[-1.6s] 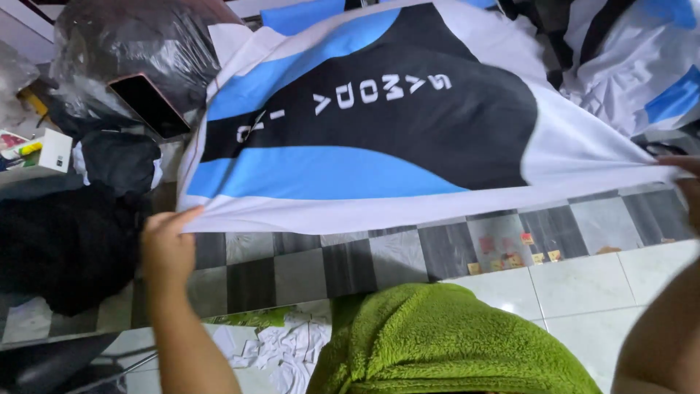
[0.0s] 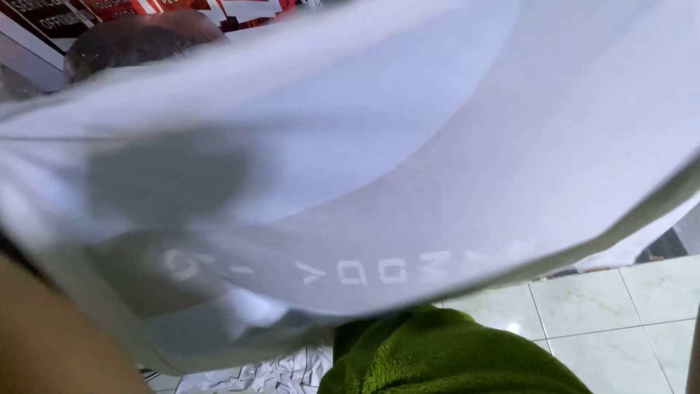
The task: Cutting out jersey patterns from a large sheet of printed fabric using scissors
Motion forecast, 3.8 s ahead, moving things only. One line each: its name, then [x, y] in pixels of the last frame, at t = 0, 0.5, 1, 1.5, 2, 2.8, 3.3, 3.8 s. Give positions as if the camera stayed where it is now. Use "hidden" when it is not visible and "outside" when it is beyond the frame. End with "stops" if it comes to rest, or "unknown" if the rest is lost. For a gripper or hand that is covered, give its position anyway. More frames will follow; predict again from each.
white, blue and black printed jersey fabric panel: hidden [381, 195] [380, 168] [365, 186] [371, 188] [395, 225] [545, 222] [584, 252]

